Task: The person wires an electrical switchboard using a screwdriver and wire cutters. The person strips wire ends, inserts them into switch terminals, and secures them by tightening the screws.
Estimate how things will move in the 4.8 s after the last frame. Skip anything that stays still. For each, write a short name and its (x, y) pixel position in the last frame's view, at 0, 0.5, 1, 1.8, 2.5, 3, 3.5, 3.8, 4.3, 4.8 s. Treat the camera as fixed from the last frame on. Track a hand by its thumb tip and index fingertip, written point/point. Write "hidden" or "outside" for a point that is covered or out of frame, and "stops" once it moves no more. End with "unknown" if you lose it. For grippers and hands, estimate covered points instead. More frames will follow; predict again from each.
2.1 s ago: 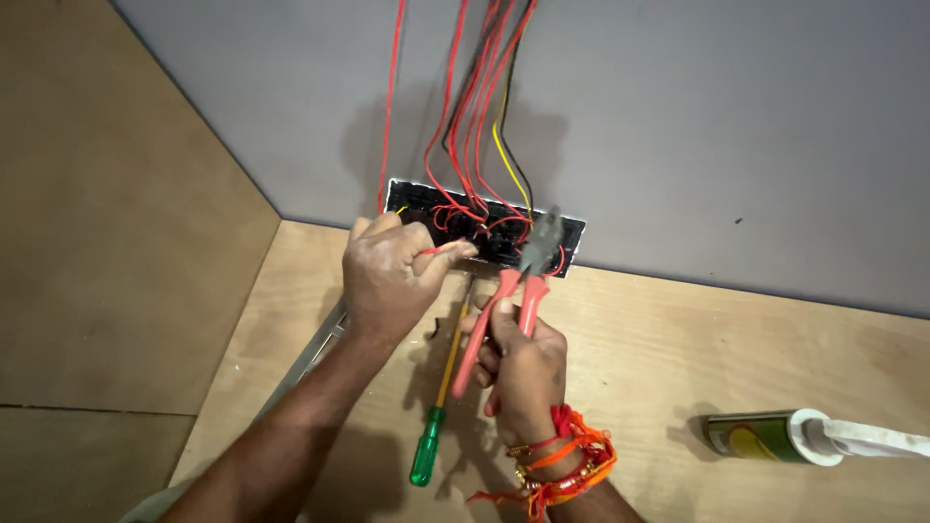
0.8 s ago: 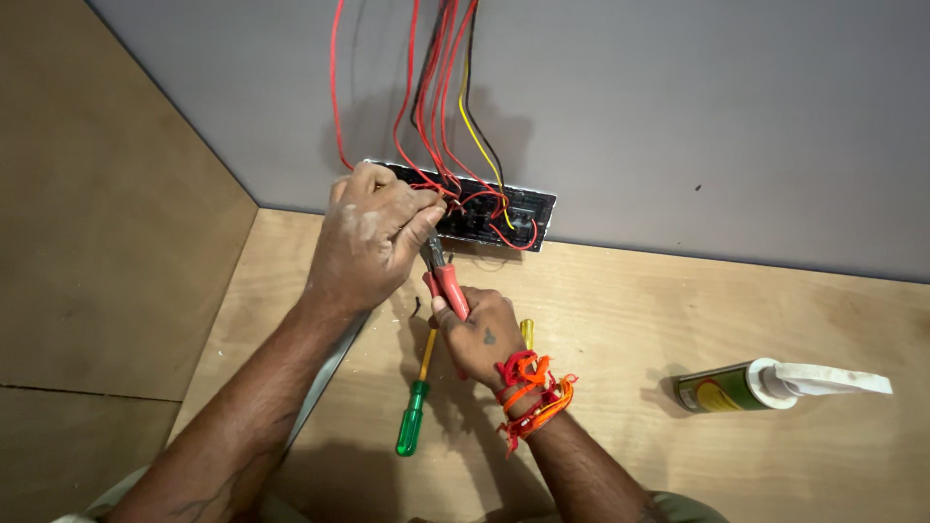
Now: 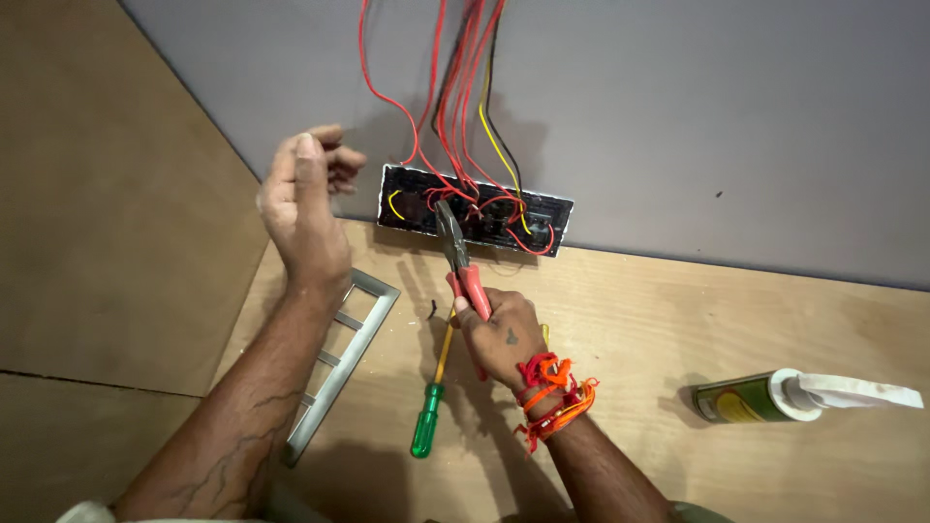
black switchboard panel: (475, 211) (472, 203) (482, 226) (476, 236) (468, 244) (487, 265) (479, 230) (478, 226) (481, 229) (491, 231)
red-handled pliers: (468, 279) (460, 285) (455, 288) (450, 287) (457, 284) (448, 290) (450, 314) (476, 352) (458, 367) (458, 367)
yellow tester screwdriver: (545, 338) (545, 338) (545, 338) (545, 338) (545, 338) (545, 338) (545, 338) (545, 338) (545, 338) (524, 329)
left hand: (316, 147)/(344, 133) (394, 210)/(397, 189) (417, 215)/(419, 210) (429, 221)/(431, 219) (454, 273)/(423, 247) (456, 264)/(417, 252) (417, 219)/(409, 217) (408, 215)/(411, 204) (422, 232)/(419, 223) (431, 246)/(433, 233)
right hand: (461, 302)/(458, 308) (463, 310)/(460, 307) (455, 308)/(453, 322) (453, 302)/(452, 312) (476, 301)/(475, 294) (462, 306)/(465, 321) (472, 326)/(485, 359) (486, 364)/(512, 372) (545, 336)/(562, 326) (518, 326)/(533, 310)

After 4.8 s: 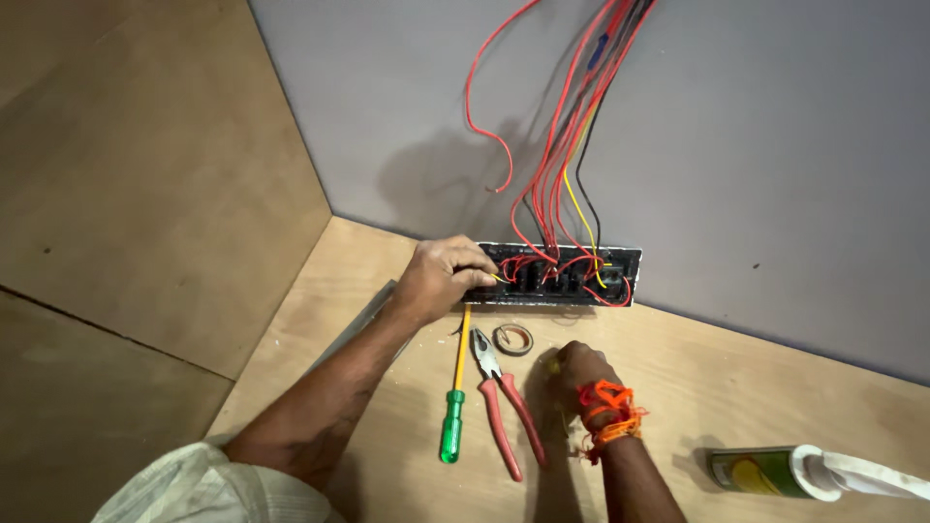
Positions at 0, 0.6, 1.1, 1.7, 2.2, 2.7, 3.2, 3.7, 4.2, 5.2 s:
black switchboard panel: (549, 275) (546, 275) (541, 272) (541, 273) (542, 274) (543, 274) (555, 290) (563, 292) (569, 303) (577, 291)
yellow tester screwdriver: (557, 370) (557, 290) (546, 290) (542, 285) (534, 287) (552, 354) hidden hidden hidden (531, 370)
left hand: (490, 281)/(494, 269) (488, 278)/(488, 264) (484, 257)/(477, 251) (485, 263)/(478, 255) (485, 261)/(478, 257) (484, 258)/(479, 252) (498, 266)/(492, 262) (499, 261)/(493, 257) (495, 256)/(488, 251) (465, 266)/(477, 259)
right hand: (551, 367)/(566, 353) (584, 304)/(581, 289) (600, 308)/(567, 290) (652, 289)/(564, 289) (646, 289)/(557, 293) (576, 330)/(569, 337) (543, 326)/(536, 325) (545, 315)/(535, 297) (546, 320)/(527, 294) (555, 301)/(553, 312)

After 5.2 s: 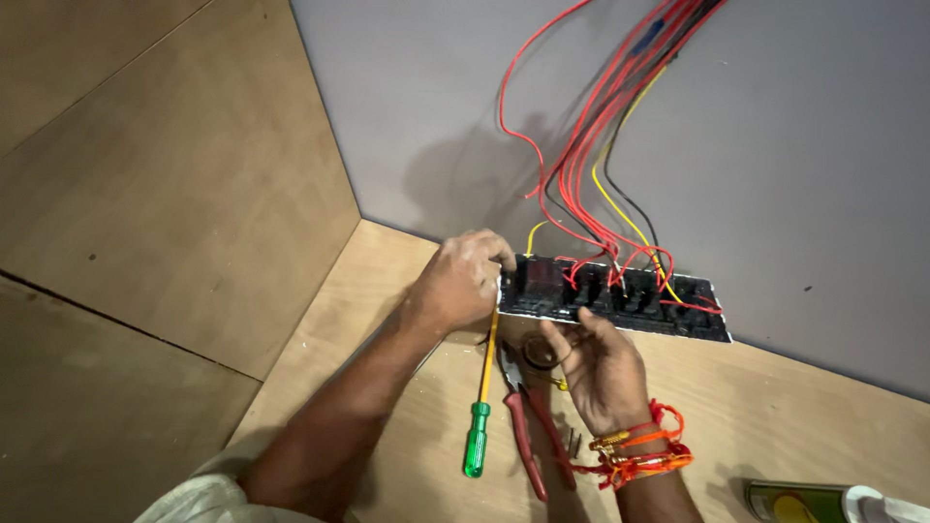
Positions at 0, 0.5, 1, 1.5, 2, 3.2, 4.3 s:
black switchboard panel: (610, 299) (624, 284) (632, 295) (630, 297) (627, 299) (589, 301) (584, 303)
yellow tester screwdriver: (562, 385) (562, 385) (562, 385) hidden hidden (555, 382) (578, 293)
left hand: (495, 270)/(508, 263) (537, 307)/(530, 290) (534, 289)/(517, 294) (536, 291)/(516, 288) (535, 291)/(516, 285) (498, 269)/(488, 249) (517, 270)/(509, 266)
right hand: (586, 309)/(583, 320) (614, 305)/(581, 307) (556, 322)/(564, 314) (545, 316)/(564, 303) (544, 321)/(550, 302) (579, 391)/(574, 381) (709, 301)/(598, 299)

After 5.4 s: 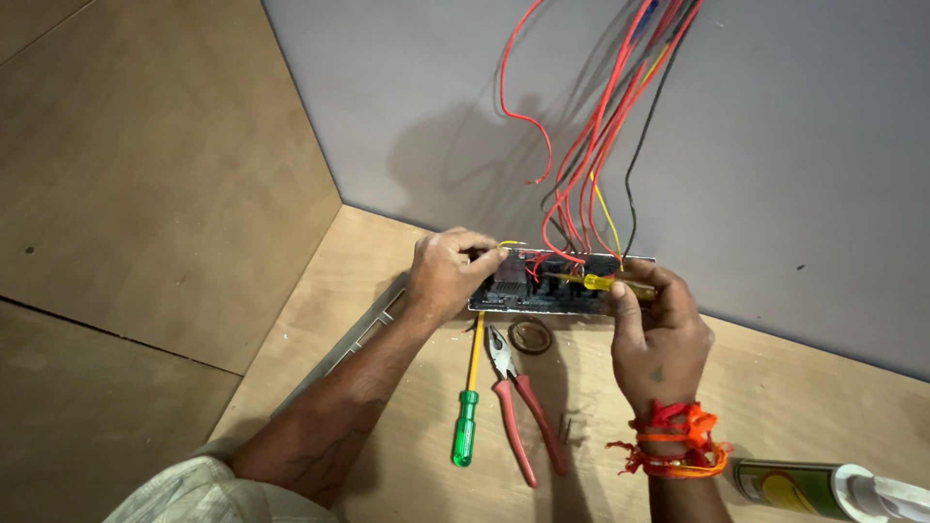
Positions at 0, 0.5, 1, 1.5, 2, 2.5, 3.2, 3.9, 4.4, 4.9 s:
black switchboard panel: (564, 283) (566, 276) (569, 278) (570, 281) (580, 294) (585, 301) (584, 297) (574, 291) stops
yellow tester screwdriver: (600, 283) (596, 280) (600, 279) (603, 281) (563, 374) (526, 374) (527, 373) (537, 348) (595, 284) (582, 287)
left hand: (501, 252)/(494, 246) (507, 256)/(502, 246) (513, 262)/(511, 250) (514, 262)/(510, 252) (512, 263)/(500, 257) (511, 271)/(505, 282) (510, 267)/(497, 282) (502, 258)/(496, 260) (512, 261)/(504, 255) (512, 257)/(502, 256)
right hand: (619, 284)/(630, 268) (592, 287)/(620, 253) (601, 278)/(635, 250) (598, 279)/(626, 258) (594, 311)/(579, 329) (529, 337)/(526, 320) (525, 333)/(531, 317) (523, 357)/(519, 349) (614, 299)/(625, 293) (639, 295)/(612, 295)

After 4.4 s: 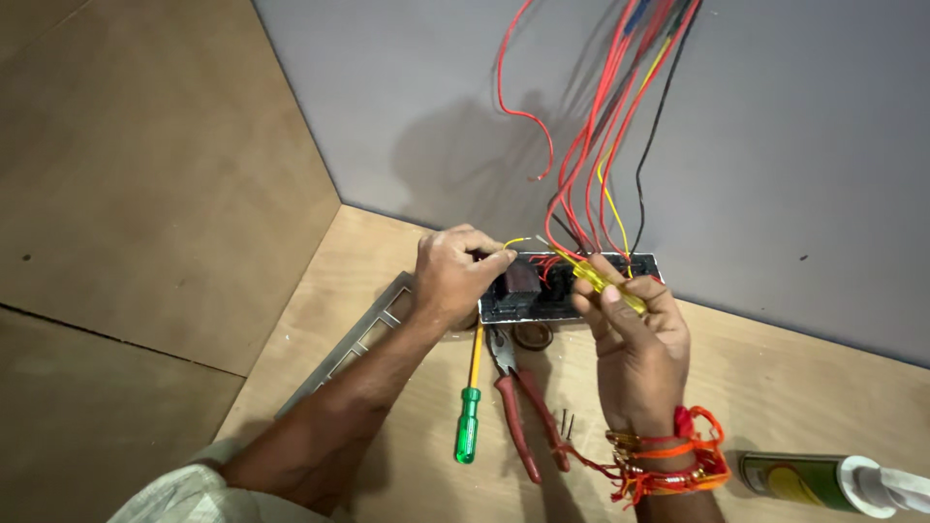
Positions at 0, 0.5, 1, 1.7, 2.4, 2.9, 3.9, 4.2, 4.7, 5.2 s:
black switchboard panel: (571, 288) (571, 284) (570, 289) (590, 291) (592, 296) (574, 279) (587, 276) (580, 279) (564, 276) (572, 287)
yellow tester screwdriver: (594, 278) (581, 281) (592, 314) (554, 384) (551, 361) (572, 392) (564, 385) stops
loose red wire: (501, 106) (501, 106) (501, 106) (501, 106) (501, 106) (501, 106) (501, 106) (508, 88) (575, 183) (698, 175)
left hand: (509, 255)/(501, 250) (509, 251)/(499, 250) (507, 252)/(497, 250) (506, 260)/(500, 271) (509, 264)/(504, 265) (498, 235)/(491, 237) (524, 229)/(523, 230) (519, 228)/(519, 228) (533, 231)/(529, 222) (557, 277)/(563, 265)
right hand: (614, 293)/(625, 286) (641, 288)/(612, 289) (609, 287)/(611, 279) (534, 322)/(521, 328) (518, 331)/(514, 312) (531, 354)/(532, 329) (546, 232)/(552, 177) (534, 175)/(544, 158) (612, 292)/(595, 281) (719, 278)/(684, 261)

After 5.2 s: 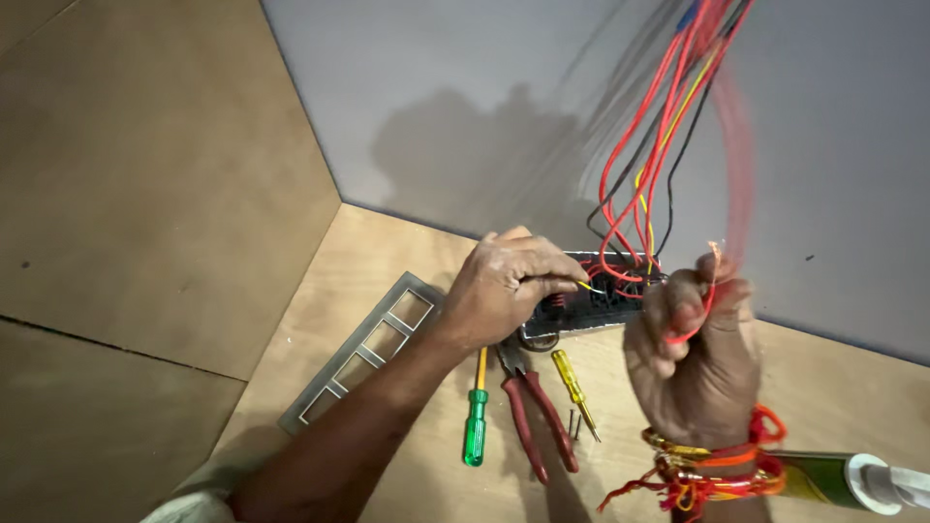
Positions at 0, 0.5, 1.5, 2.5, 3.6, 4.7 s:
black switchboard panel: (587, 296) (581, 303) (584, 308) (580, 318) (575, 320) (559, 311)
loose red wire: (735, 189) (630, 195) (631, 208) (624, 212) (621, 208) (612, 208)
right hand: (747, 293)/(712, 275) (619, 301)/(629, 285) (592, 294)/(596, 280) (601, 289)/(602, 289) (603, 299)/(616, 276) (601, 288)/(602, 277)

